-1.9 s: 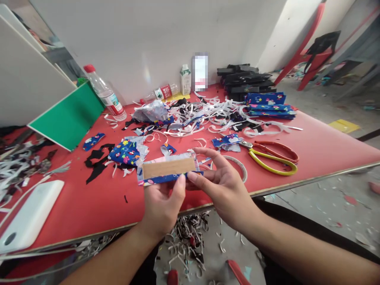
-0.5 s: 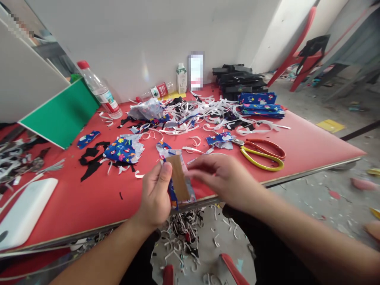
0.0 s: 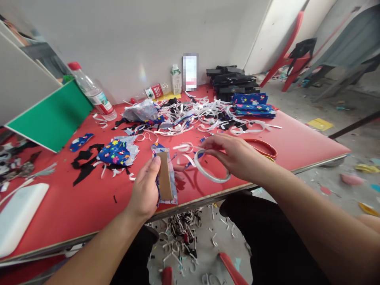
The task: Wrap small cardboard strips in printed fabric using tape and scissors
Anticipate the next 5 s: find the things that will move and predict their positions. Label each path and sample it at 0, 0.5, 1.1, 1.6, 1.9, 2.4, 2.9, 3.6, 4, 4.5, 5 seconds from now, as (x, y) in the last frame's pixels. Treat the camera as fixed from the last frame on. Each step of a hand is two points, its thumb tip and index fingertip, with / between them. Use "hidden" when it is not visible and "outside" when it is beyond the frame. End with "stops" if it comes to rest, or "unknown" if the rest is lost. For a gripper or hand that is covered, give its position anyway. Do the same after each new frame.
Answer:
cardboard strip with blue printed fabric: (166, 177) (169, 175) (159, 184) (159, 157) (180, 167) (185, 179) (177, 162) (185, 173) (186, 174) (186, 168) (186, 177)
thin white tape roll: (212, 165) (210, 178) (218, 172) (222, 178) (195, 189) (210, 195) (203, 192) (211, 193) (218, 195) (222, 172) (215, 175)
left hand: (161, 154)/(169, 165) (160, 154)/(167, 154) (153, 159)/(156, 164) (166, 165)/(150, 155) (185, 171)/(179, 171) (177, 167)/(179, 178) (172, 162)/(175, 165) (166, 184)/(168, 197) (172, 214)/(176, 186) (178, 175)/(181, 161) unknown
right hand: (204, 151)/(200, 151) (192, 160)/(184, 161) (216, 152)/(203, 146) (207, 161)/(212, 158) (178, 172)/(185, 167) (190, 185)/(196, 187) (176, 175)/(186, 179) (186, 192)/(200, 194) (191, 185)/(203, 187) (210, 148)/(220, 152) (199, 156)/(201, 156)

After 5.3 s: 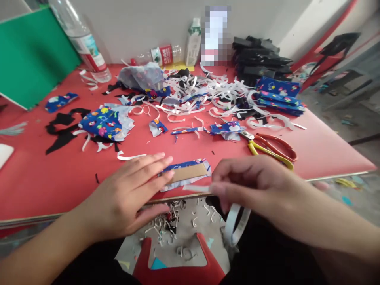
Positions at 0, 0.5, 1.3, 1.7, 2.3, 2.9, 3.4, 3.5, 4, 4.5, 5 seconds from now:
cardboard strip with blue printed fabric: (185, 173) (176, 174) (174, 175) (173, 175) (175, 174) (182, 173) (181, 173) (182, 172) (191, 169) (190, 169) (193, 169)
thin white tape roll: (237, 222) (209, 213) (212, 211) (209, 207) (207, 202) (232, 186) (229, 185) (231, 184) (224, 192) (222, 191) (223, 185)
left hand: (165, 201)/(178, 174) (149, 210)/(169, 186) (152, 207)/(167, 182) (152, 205)/(166, 190) (150, 204)/(166, 190) (150, 203)/(166, 190) (156, 204)/(168, 192) (167, 204)/(171, 193) (186, 186)/(191, 188) (187, 185)/(188, 189) (183, 175)/(185, 178)
right hand: (205, 180)/(214, 191) (178, 184)/(191, 197) (182, 181)/(192, 194) (182, 182)/(191, 193) (183, 179)/(196, 189) (201, 173)/(217, 174) (201, 174)/(219, 178) (200, 181)/(219, 184) (205, 185)/(215, 195) (202, 183)/(212, 192) (198, 199)/(214, 209)

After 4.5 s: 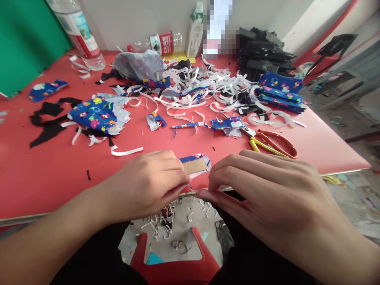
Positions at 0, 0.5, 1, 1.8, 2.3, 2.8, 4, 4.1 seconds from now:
cardboard strip with blue printed fabric: (191, 166) (194, 165) (188, 169) (188, 167) (193, 166) (192, 166) (204, 189) (198, 191)
thin white tape roll: (226, 189) (226, 183) (225, 178) (232, 186) (232, 187) (237, 188) (267, 199) (269, 199)
left hand: (187, 183)/(188, 187) (183, 172)/(185, 175) (177, 163)/(176, 167) (179, 180)/(178, 182) (175, 183)/(191, 178) (167, 180)/(193, 177) (183, 189)/(201, 187) (183, 187)/(195, 188)
right hand: (205, 181)/(214, 190) (200, 198)/(216, 208) (199, 183)/(209, 180) (202, 168)/(209, 171) (204, 167)/(210, 172) (206, 167)/(213, 175) (230, 176)/(235, 168) (231, 173)/(235, 169)

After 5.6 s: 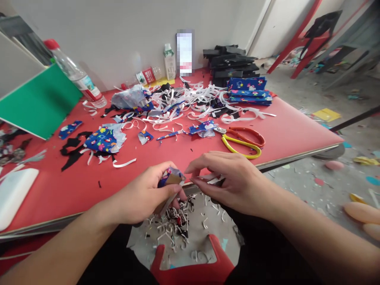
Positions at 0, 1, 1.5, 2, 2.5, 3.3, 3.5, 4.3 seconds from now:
cardboard strip with blue printed fabric: (171, 184) (156, 186) (164, 178) (170, 182) (170, 195) (167, 192) (169, 194) (136, 157)
thin white tape roll: (202, 187) (209, 164) (201, 145) (190, 148) stops
white tape backing strip: hidden hidden hidden hidden hidden hidden (177, 190) (180, 202)
left hand: (189, 187)/(181, 187) (168, 165)/(167, 167) (170, 160)/(162, 158) (168, 159)/(165, 165) (175, 163)/(173, 172) (176, 163)/(173, 174) (176, 163)/(173, 174) (129, 136)/(124, 138)
right hand: (195, 180)/(190, 178) (207, 138)/(209, 117) (211, 130)/(208, 119) (184, 158)/(179, 155) (178, 172)/(175, 171) (178, 170)/(174, 172) (179, 170)/(177, 173) (197, 205)/(199, 212)

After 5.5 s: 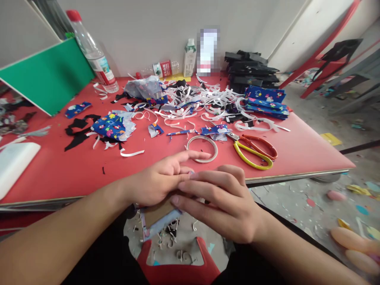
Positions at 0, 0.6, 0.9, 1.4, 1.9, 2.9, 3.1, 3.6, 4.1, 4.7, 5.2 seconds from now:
cardboard strip with blue printed fabric: (159, 214) (179, 173) (172, 178) (172, 176) (169, 174) (168, 174) (168, 173) (171, 172) (173, 172) (176, 168) (176, 169)
left hand: (205, 172)/(210, 156) (168, 186)/(178, 182) (155, 190)/(169, 187) (155, 186)/(161, 182) (158, 176)/(160, 176) (171, 213)/(177, 193) (171, 210)/(176, 191) (169, 201)/(177, 176) (175, 201)/(180, 178) (179, 196)/(186, 168) (167, 195)/(168, 166)
right hand: (188, 197)/(178, 197) (189, 178)/(186, 181) (186, 186)/(181, 179) (184, 196)/(188, 161) (179, 178)/(182, 182) (180, 175)/(185, 182) (181, 175)/(185, 181) (186, 186)/(187, 175) (192, 178)/(197, 182) (200, 178)/(194, 172) (203, 182)/(199, 176)

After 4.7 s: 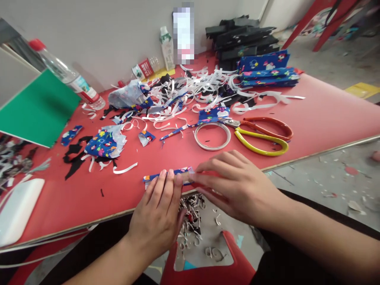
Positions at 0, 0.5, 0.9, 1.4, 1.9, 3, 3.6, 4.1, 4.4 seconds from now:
cardboard strip with blue printed fabric: (172, 177) (174, 177) (176, 182) (191, 176) (175, 171) (178, 184) (177, 179) (174, 178) (173, 186)
thin white tape roll: (212, 135) (212, 135) (212, 135) (212, 135) (212, 135) (212, 135) (198, 135) (197, 141) (202, 138)
left hand: (184, 205)/(182, 175) (171, 206)/(164, 176) (169, 201)/(166, 181) (176, 207)/(179, 188) (173, 170)/(169, 194) (170, 163)/(176, 174) (171, 161)/(175, 160) (169, 161)/(174, 163) (169, 162)/(176, 166)
right hand: (198, 185)/(191, 179) (203, 188)/(198, 181) (204, 192)/(206, 191) (175, 194)/(176, 204) (184, 181)/(178, 188) (187, 166)/(188, 167) (198, 144)/(194, 146) (203, 144)/(189, 135) (199, 149)/(192, 146)

